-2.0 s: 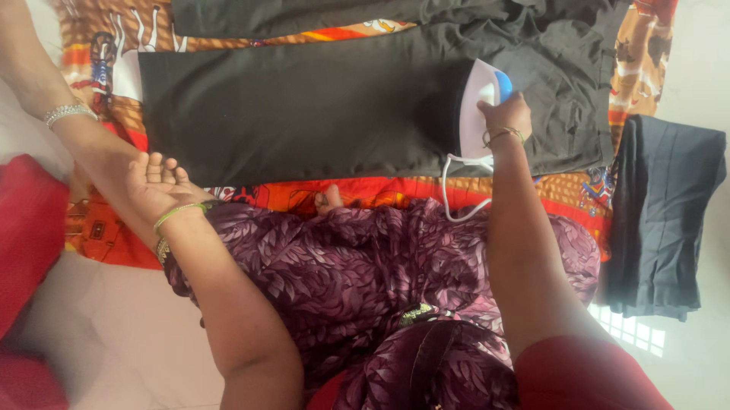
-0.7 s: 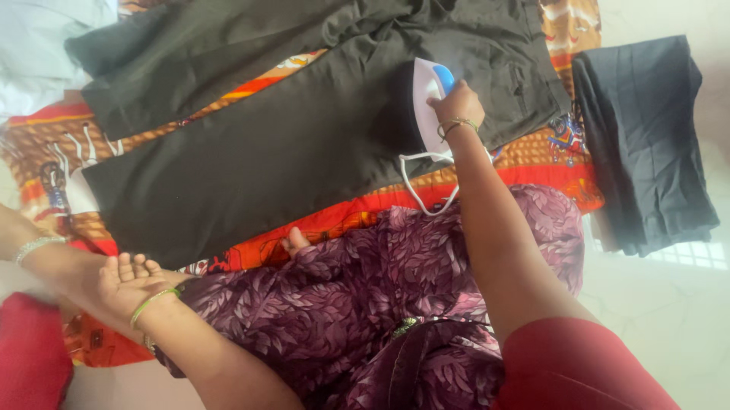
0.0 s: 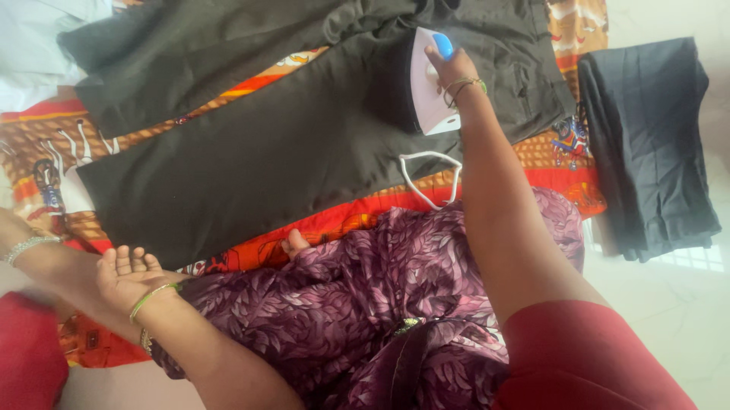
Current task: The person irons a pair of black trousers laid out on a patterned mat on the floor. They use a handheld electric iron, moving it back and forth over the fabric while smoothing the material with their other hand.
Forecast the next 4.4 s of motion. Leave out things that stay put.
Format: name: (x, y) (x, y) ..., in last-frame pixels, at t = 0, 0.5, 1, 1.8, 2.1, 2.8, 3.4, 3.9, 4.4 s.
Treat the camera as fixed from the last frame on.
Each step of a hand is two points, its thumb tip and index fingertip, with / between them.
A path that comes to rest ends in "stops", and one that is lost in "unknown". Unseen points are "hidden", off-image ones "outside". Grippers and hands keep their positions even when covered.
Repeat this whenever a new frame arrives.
white and blue electric iron: (432, 80) (435, 115) (468, 89) (479, 95) (478, 90) (480, 88) (485, 106) (488, 76) (479, 107)
left hand: (101, 261)/(110, 255) (105, 257)/(112, 253) (105, 257)/(114, 254) (222, 198)/(219, 194) (347, 189)/(332, 168) (358, 188)/(329, 161) (356, 193)/(332, 163) stops
right hand: (425, 49)/(442, 69) (432, 92)/(448, 107) (471, 61)/(487, 72) (479, 72)/(498, 79) (480, 66)/(498, 75) (480, 66)/(499, 74) (489, 80)/(508, 94) (493, 47)/(508, 63) (480, 85)/(499, 95)

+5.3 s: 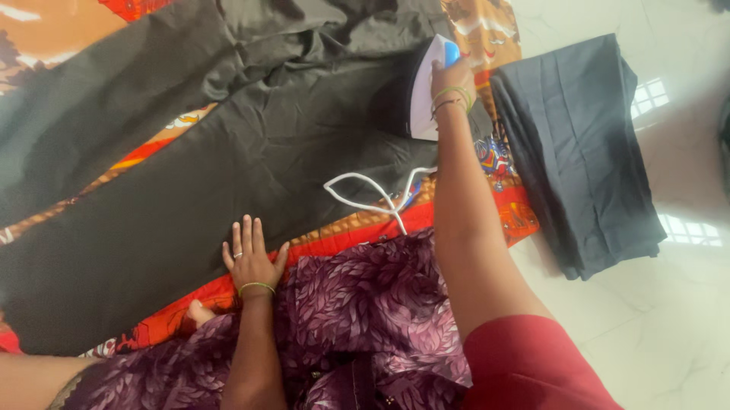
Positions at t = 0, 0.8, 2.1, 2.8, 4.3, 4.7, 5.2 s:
white and blue electric iron: (432, 88) (440, 124) (454, 134) (467, 94) (472, 127) (453, 165) (422, 165)
left hand: (285, 242)/(255, 219) (283, 243)/(253, 221) (284, 243)/(253, 222) (285, 244)/(255, 223) (284, 246)/(256, 226) (289, 255)/(275, 233) (289, 272)/(262, 247)
right hand: (433, 62)/(456, 64) (440, 105)/(465, 106) (452, 112)/(477, 98) (469, 70)/(490, 74) (474, 111)/(495, 113) (449, 158)/(471, 148) (419, 172)/(434, 150)

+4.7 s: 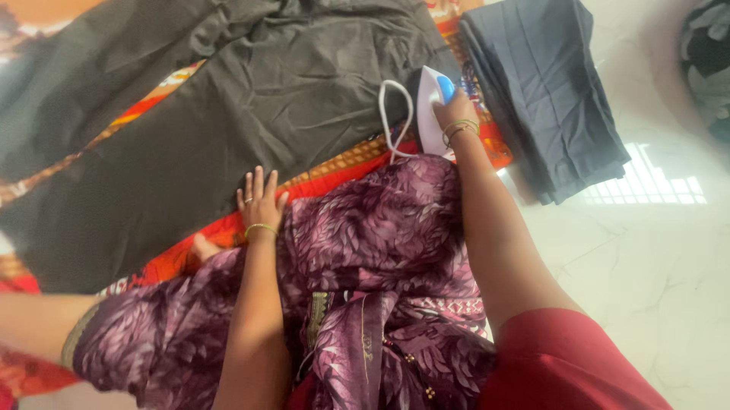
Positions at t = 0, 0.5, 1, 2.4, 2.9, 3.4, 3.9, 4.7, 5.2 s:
white and blue electric iron: (437, 110) (409, 109) (396, 111) (312, 155) (296, 160) (261, 178) (230, 182) (207, 200) (230, 181)
left hand: (287, 192)/(273, 171) (287, 208)/(262, 183) (286, 204)/(257, 189) (277, 204)/(263, 192) (320, 202)/(323, 192) (303, 213)/(296, 210) (148, 258)/(142, 258) (130, 251)/(129, 250) (112, 256)/(120, 259)
right hand: (434, 103)/(453, 95) (406, 115)/(420, 95) (399, 125)/(402, 97) (325, 137)/(313, 134) (311, 138)/(298, 134) (274, 158)/(262, 155) (244, 157)/(237, 154) (222, 176)/(211, 172) (244, 160)/(230, 155)

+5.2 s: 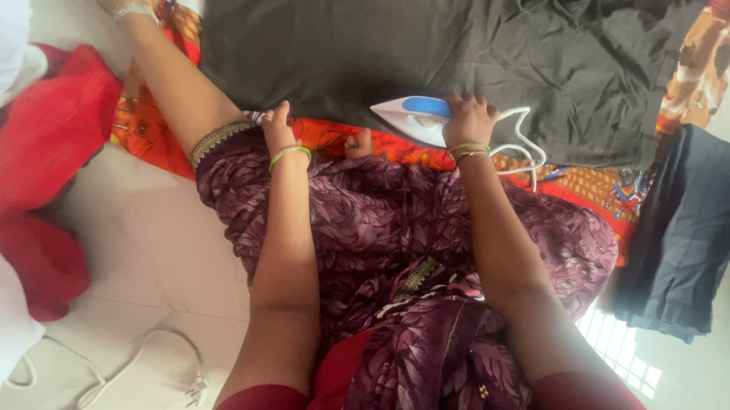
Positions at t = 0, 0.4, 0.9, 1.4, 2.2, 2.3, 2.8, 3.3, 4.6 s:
white and blue electric iron: (423, 120) (363, 110) (388, 108) (389, 109) (289, 104) (279, 102) (299, 104) (357, 95) (330, 98)
left hand: (285, 102)/(273, 105) (272, 100)/(261, 107) (268, 102)/(256, 109) (251, 101)/(238, 104) (158, 140)/(162, 133) (159, 140)/(164, 132) (170, 135)/(170, 127) (174, 129)/(174, 119) (184, 121)/(191, 113)
right hand: (454, 114)/(444, 100) (396, 104)/(385, 88) (416, 99)/(411, 86) (411, 102)/(412, 88) (323, 93)/(309, 80) (312, 92)/(299, 77) (332, 91)/(322, 76) (385, 91)/(384, 72) (364, 98)/(362, 78)

